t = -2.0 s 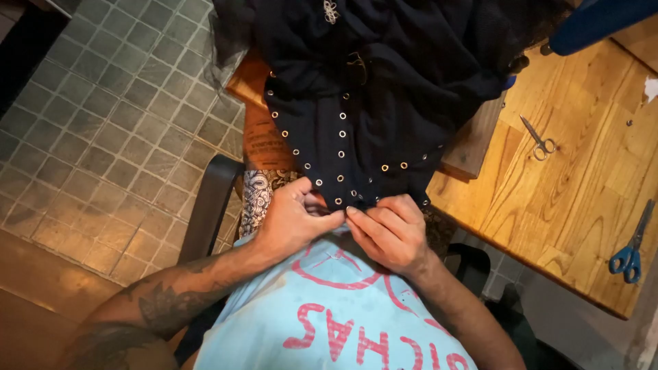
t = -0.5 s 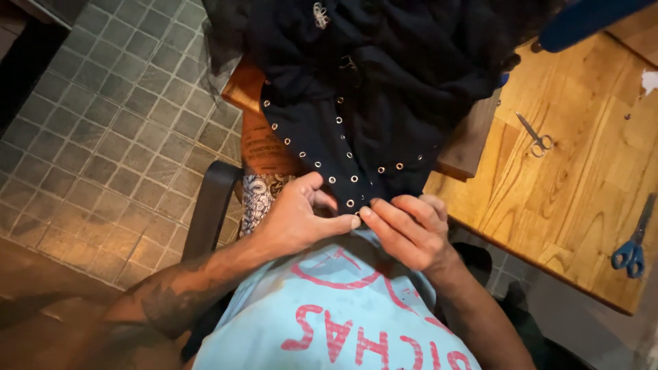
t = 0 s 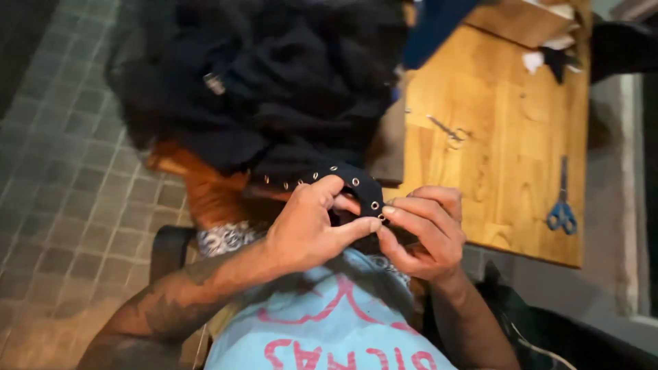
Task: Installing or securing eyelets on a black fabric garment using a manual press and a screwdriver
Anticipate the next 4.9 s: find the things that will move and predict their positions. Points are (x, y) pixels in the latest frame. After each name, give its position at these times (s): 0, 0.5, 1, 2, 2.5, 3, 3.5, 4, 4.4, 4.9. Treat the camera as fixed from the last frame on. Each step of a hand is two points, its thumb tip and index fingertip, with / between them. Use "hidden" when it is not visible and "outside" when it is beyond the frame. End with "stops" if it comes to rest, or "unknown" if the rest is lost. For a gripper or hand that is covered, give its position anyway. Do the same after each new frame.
black garment with eyelets: (272, 98) (300, 84) (310, 78) (322, 83) (310, 86) (302, 87) (298, 89) (292, 93) (296, 89) (299, 88)
small metal eyelet: (381, 217) (477, 177) hidden hidden hidden (455, 175) (451, 175) (440, 177) (453, 175) (455, 179)
left hand: (376, 225)/(359, 207) (459, 180)/(448, 168) (466, 189)/(455, 177) (478, 191)/(470, 176) (451, 182)/(456, 175) (444, 178)/(449, 176) (442, 174)/(445, 176) (436, 174)/(439, 174) (450, 182)/(457, 164) (449, 181)/(451, 176)
right hand: (374, 225)/(384, 209) (471, 176)/(481, 169) (497, 172)/(485, 168) (484, 200)/(471, 187) (458, 181)/(468, 179) (459, 176)/(462, 172) (457, 177)/(455, 177) (460, 179)/(452, 179) (452, 179)/(453, 176) (450, 182)/(455, 184)

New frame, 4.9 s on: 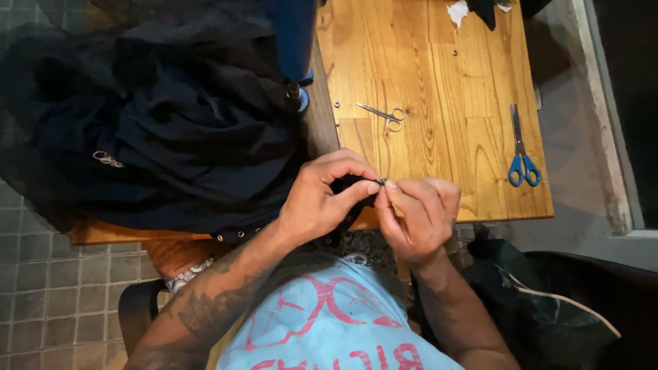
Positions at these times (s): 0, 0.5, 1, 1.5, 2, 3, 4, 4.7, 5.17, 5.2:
black garment with eyelets: (180, 134) (177, 133) (176, 136) (181, 135) (187, 136) (164, 124) (80, 108) (82, 131) stops
small metal eyelet: (382, 182) (377, 180) (383, 162) stops
left hand: (376, 185)/(377, 180) (369, 182)/(371, 177) (375, 181)/(375, 170) (375, 193)/(381, 165) (393, 177)/(393, 169) (360, 182)/(359, 170) (196, 157)/(180, 146) (186, 178)/(177, 175) stops
right hand: (381, 184)/(384, 186) (374, 182)/(377, 175) (390, 167)/(389, 155) (417, 176)/(412, 171) (433, 183)/(420, 180) (395, 93)/(392, 97) (156, 180)/(165, 128) (189, 30)/(191, 34) (207, 31)/(204, 39) (209, 33)/(206, 40)

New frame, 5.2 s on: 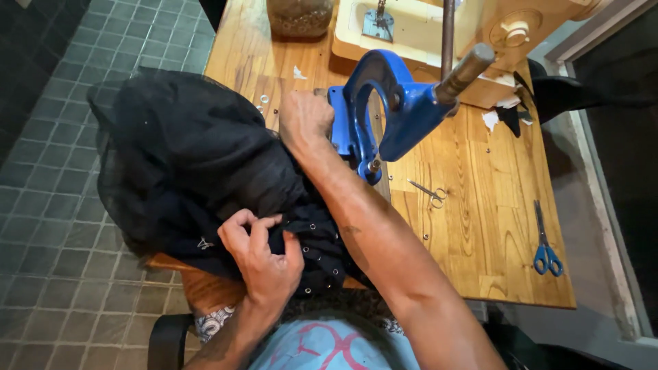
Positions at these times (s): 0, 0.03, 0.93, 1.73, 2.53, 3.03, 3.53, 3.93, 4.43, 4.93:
black garment with eyelets: (218, 180) (218, 179) (220, 184) (285, 206) (290, 193) (286, 194) (308, 204) (300, 200) (279, 194) (288, 198)
left hand: (286, 227)/(277, 220) (286, 228)/(277, 219) (290, 235)/(272, 228) (434, 276)/(426, 272) (437, 265)/(435, 269) (435, 268)/(437, 277) (442, 286)/(450, 282) (427, 278)/(435, 270) (402, 250)/(403, 240) (410, 251)/(412, 238)
right hand: (300, 108)/(293, 111) (301, 109)/(295, 113) (278, 95)/(283, 99) (430, 303)/(434, 300) (468, 274)/(470, 272) (465, 277)/(459, 274) (463, 281)/(469, 278) (464, 285)/(470, 278) (441, 274)/(448, 270) (417, 286)/(435, 278)

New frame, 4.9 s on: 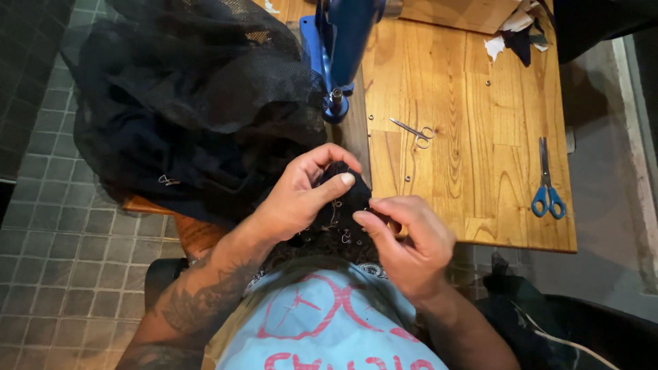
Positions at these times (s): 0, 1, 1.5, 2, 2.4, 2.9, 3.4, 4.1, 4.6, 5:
left hand: (351, 177)/(358, 165) (367, 197)/(369, 186) (369, 199)/(371, 184) (372, 186)/(373, 171) (373, 185)/(373, 171) (373, 187)/(374, 175) (375, 185)/(375, 173) (372, 191)/(372, 177) (374, 192)/(375, 181) (375, 192)/(376, 182)
right hand: (356, 212)/(372, 202) (386, 202)/(391, 195) (388, 192)/(386, 183) (385, 189)/(381, 180) (384, 185)/(380, 179) (394, 182)/(383, 177) (388, 183)/(385, 178) (393, 190)/(383, 187) (388, 191)/(380, 189) (395, 188)/(387, 185)

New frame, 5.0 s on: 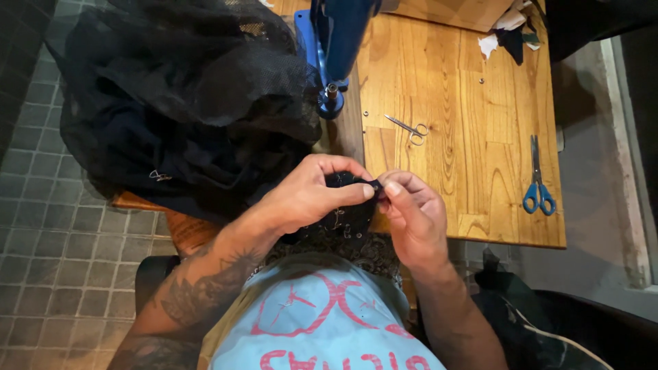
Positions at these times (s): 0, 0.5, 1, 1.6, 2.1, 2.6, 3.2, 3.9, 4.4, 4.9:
small metal eyelet: hidden hidden hidden hidden (372, 174) (372, 177) (373, 181) (373, 196) (372, 191) hidden
right hand: (391, 184)/(383, 182) (371, 199)/(378, 193) (388, 191)/(377, 186) (372, 193)/(382, 191) (373, 192)/(383, 188) (364, 197)/(371, 190) (375, 189)/(379, 179) (361, 195)/(377, 198) (361, 192)/(373, 194) (375, 188)/(378, 186)

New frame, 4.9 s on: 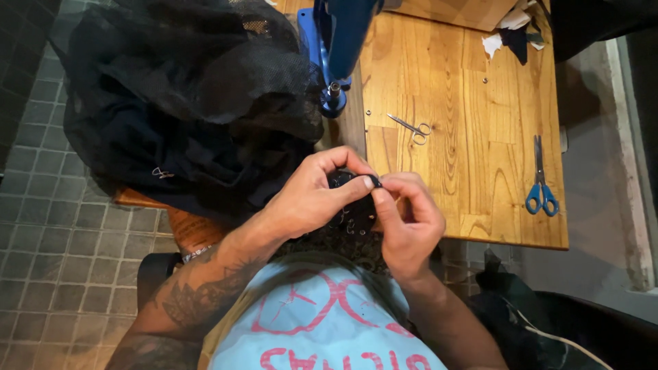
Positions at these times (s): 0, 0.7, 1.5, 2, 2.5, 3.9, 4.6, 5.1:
left hand: (373, 185)/(372, 178) (368, 186)/(371, 181) (371, 192)/(372, 183) (380, 185)/(376, 175) (376, 184)/(375, 171) (380, 195)/(377, 183) (372, 190)/(375, 184) (370, 196)/(378, 196)
right hand: (378, 187)/(382, 185) (388, 189)/(373, 185) (399, 181)/(387, 177) (395, 179)/(393, 181) (394, 176)/(392, 178) (376, 194)/(386, 194) stops

